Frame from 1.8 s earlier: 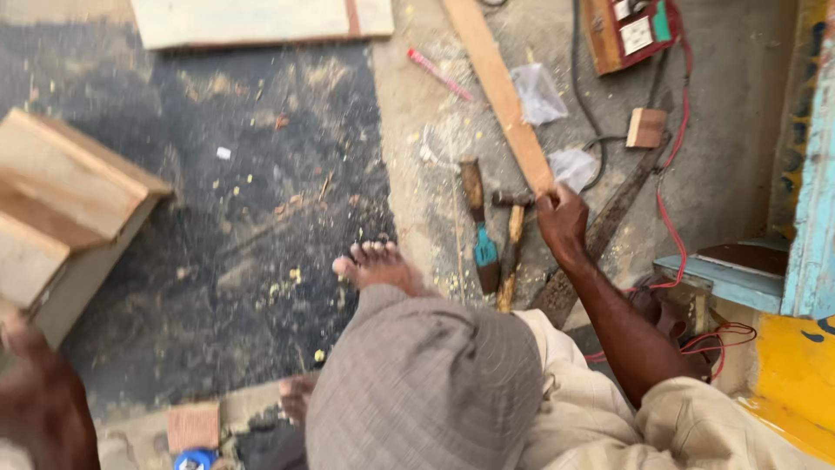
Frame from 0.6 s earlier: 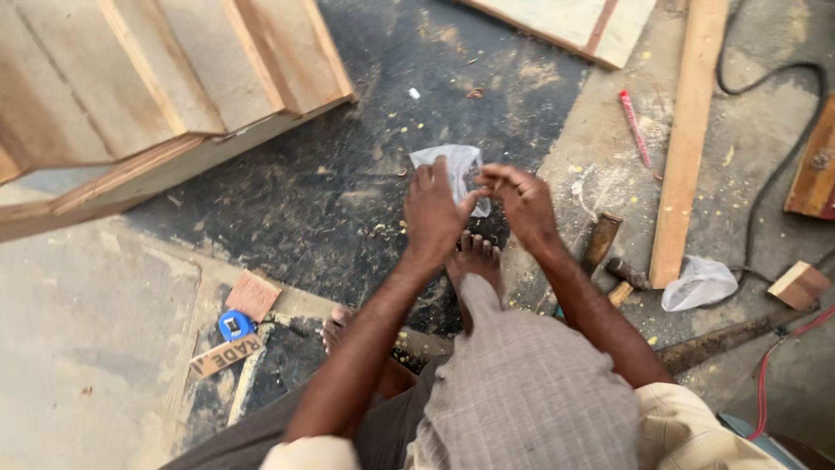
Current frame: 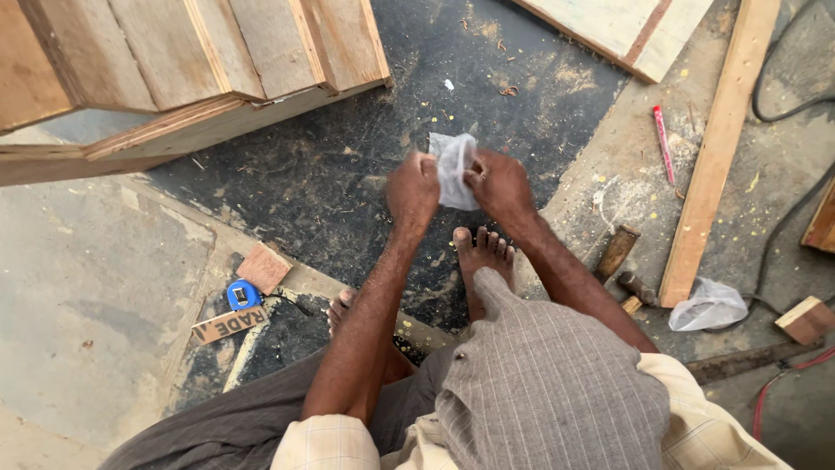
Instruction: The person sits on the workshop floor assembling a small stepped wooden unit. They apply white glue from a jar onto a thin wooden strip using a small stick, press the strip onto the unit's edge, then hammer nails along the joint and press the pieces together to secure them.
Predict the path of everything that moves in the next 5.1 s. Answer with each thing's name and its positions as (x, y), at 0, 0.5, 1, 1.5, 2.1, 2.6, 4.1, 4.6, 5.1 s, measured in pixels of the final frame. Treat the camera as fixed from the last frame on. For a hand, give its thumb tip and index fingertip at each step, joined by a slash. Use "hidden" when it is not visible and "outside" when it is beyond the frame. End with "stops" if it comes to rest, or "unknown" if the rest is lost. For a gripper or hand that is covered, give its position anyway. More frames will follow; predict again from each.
stepped wooden unit: (176, 78) (176, 78) (176, 78) (176, 78) (176, 78) (176, 78) (176, 78) (176, 78) (156, 47)
small clear plastic bag of nails: (453, 170) (455, 145) (454, 173) (450, 166) stops
wooden-handled hammer: (633, 302) (633, 302) (633, 302) hidden hidden (663, 271) (240, 100) (516, 103) (493, 128)
left hand: (426, 162)/(430, 164) (439, 158)/(442, 141) (436, 166)/(435, 143) (439, 142)/(434, 122) (283, 71)/(284, 61) (286, 71)/(284, 63) (295, 74)/(285, 57) (53, 196)/(41, 210) outside
right hand: (464, 174)/(468, 163) (459, 166)/(461, 162) (474, 153)/(476, 152) (443, 131)/(444, 130) (593, 242)/(603, 238) (592, 244)/(614, 229) (369, 121)/(349, 63) (533, 115)/(547, 78) (341, 83)/(336, 36)

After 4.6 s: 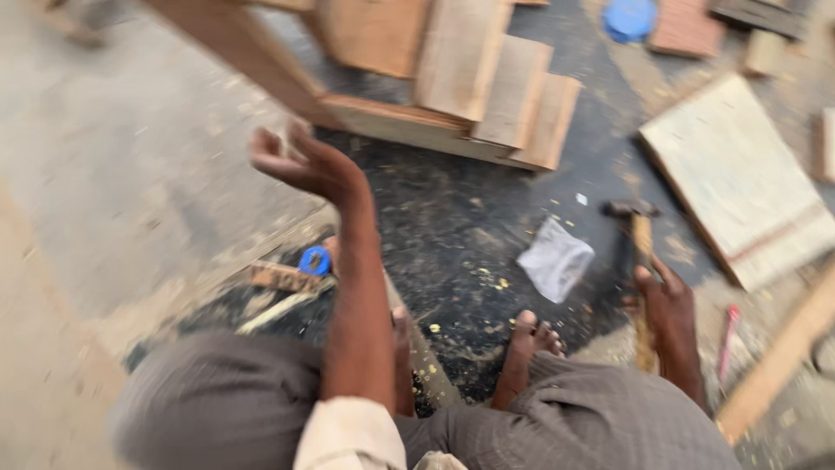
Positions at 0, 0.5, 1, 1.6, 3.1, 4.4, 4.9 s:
stepped wooden unit: (372, 65) (376, 69) (388, 83) (396, 50) (362, 75) (368, 36) (372, 48)
left hand: (288, 128)/(261, 131) (233, 73)/(232, 44) (296, 112)/(223, 44) (325, 101)/(230, 32) (338, 289)/(348, 268) (341, 101)/(339, 97) (342, 113)/(343, 86)
right hand: (638, 270)/(659, 249) (515, 168)/(528, 137) (515, 189)/(513, 158) (520, 173)/(521, 157) (515, 196)/(518, 178) (523, 179)/(522, 155) (522, 185)/(526, 155)

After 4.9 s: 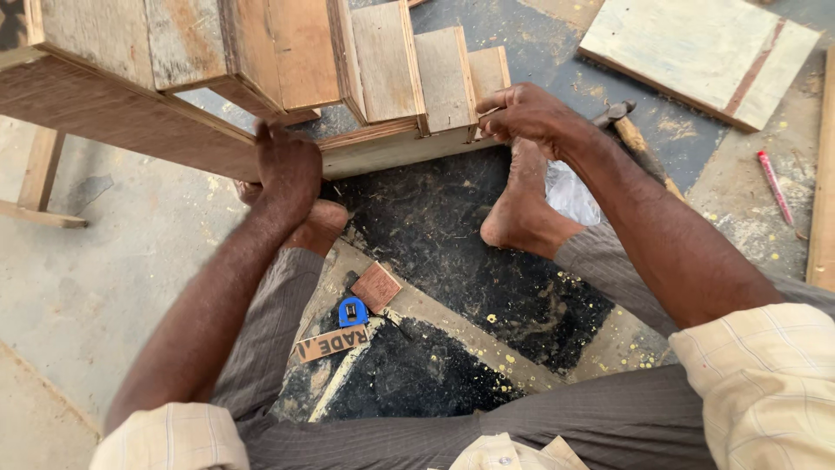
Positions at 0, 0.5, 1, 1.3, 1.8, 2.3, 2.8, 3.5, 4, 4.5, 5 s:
wooden-handled hammer: (637, 145) (639, 143) (559, 148) (542, 153) (524, 154) (520, 157) (526, 154) (521, 171) (524, 173) (526, 162) (518, 135)
left hand: (304, 160)/(293, 137) (440, 112)/(410, 104) (437, 119)/(416, 119) (439, 124)/(418, 119) (434, 125)/(418, 120) (477, 34)/(457, 13) (481, 73)/(452, 32) (476, 70)/(455, 25) (474, 69)/(454, 30) (440, 91)/(469, 56) (450, 85)/(451, 66)
right hand: (487, 132)/(477, 107) (629, 169)/(658, 141) (540, 166)/(570, 127) (526, 175)/(552, 134) (511, 174)/(537, 136) (511, 175)/(533, 137) (516, 179)/(542, 137) (513, 190)/(543, 155) (510, 191)/(538, 147) (520, 187)/(543, 135) (514, 160)/(517, 123)

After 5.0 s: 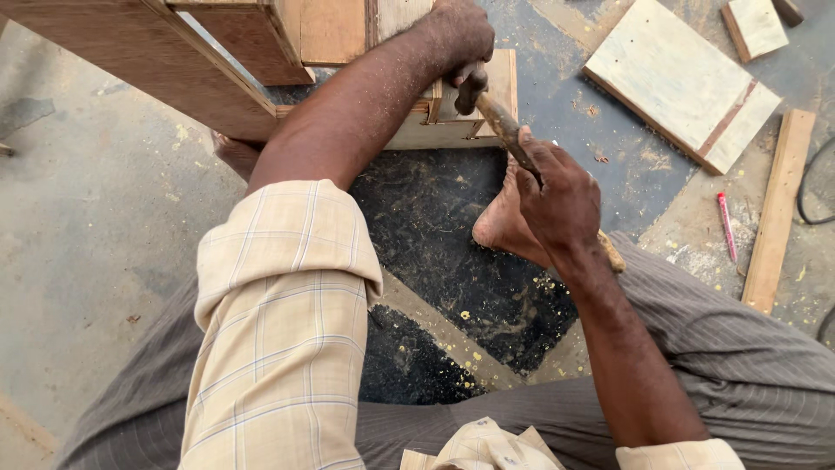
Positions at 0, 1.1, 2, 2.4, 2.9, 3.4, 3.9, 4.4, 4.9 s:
wooden-handled hammer: (517, 144) (524, 127) (506, 136) (515, 137) (516, 130) (494, 147) (495, 140) (676, 152) (624, 297)
left hand: (454, 82)/(459, 64) (460, 81)/(459, 64) (461, 75)/(472, 63) (446, 81)/(474, 67) (467, 60)/(481, 54) (447, 70)/(476, 60) (454, 68)/(477, 61) (477, 88)/(494, 89) (474, 159)/(482, 130)
right hand: (517, 167)/(527, 131) (516, 164)/(531, 126) (511, 170)/(521, 136) (511, 169)/(523, 134) (507, 165)/(513, 129) (502, 174)/(506, 137) (500, 182)/(504, 147) (693, 190)/(699, 151) (637, 285)/(637, 297)

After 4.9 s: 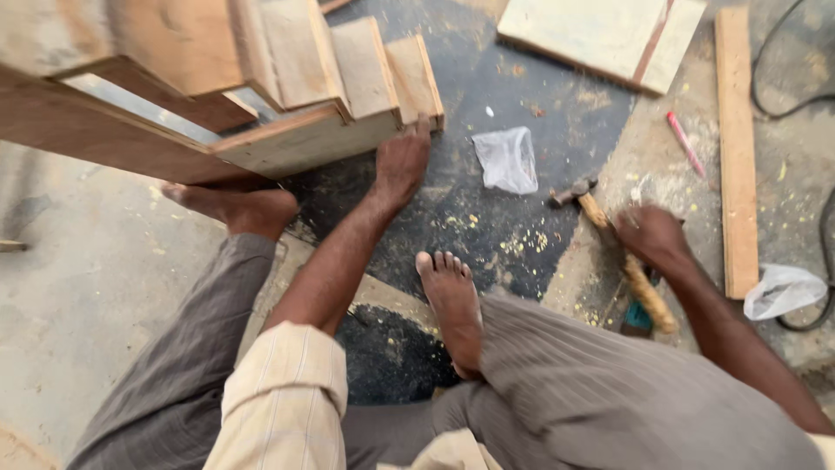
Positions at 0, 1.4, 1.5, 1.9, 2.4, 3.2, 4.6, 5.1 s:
small clear plastic bag of nails: (506, 159) (505, 164) (504, 168) (514, 184) (507, 182) (493, 186) stops
wooden-handled hammer: (611, 238) (594, 202) (594, 202) (594, 202) (594, 202) (596, 221) (466, 121) (476, 106)
left hand: (416, 139)/(417, 110) (483, 188)/(483, 169) (495, 192)/(492, 171) (494, 206)/(499, 190) (506, 208)/(497, 186) (414, 132)/(413, 129) (425, 123)/(406, 104) (426, 119)/(406, 99)
right hand: (617, 222)/(621, 234) (524, 175)/(526, 169) (517, 177)/(521, 169) (538, 195)/(533, 193) (530, 197)/(521, 191) (587, 207)/(610, 189) (470, 140)/(468, 101) (474, 127)/(474, 91)

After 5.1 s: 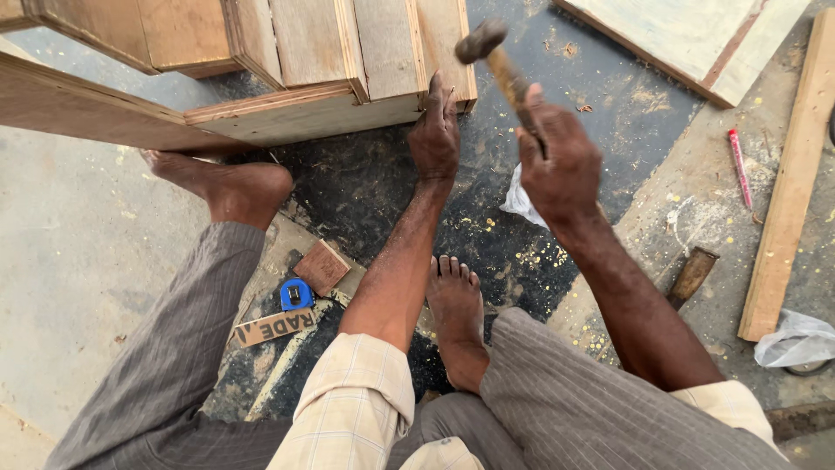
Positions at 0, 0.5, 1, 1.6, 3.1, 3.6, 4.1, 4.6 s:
wooden-handled hammer: (519, 98) (563, 112) (584, 161) (519, 96) (498, 107) (507, 104) (503, 115) (569, 145)
left hand: (454, 98)/(435, 72) (456, 115)/(443, 85) (437, 114)/(446, 84) (444, 143)/(435, 144) (447, 157)/(445, 150) (451, 153)/(447, 149) (449, 152)/(446, 147) (415, 122)/(416, 122)
right hand: (515, 127)/(524, 85) (557, 124)/(582, 73) (581, 174)/(591, 143) (517, 132)/(529, 95) (500, 140)/(508, 107) (506, 146)/(510, 123) (506, 148)/(513, 117) (573, 165)/(579, 138)

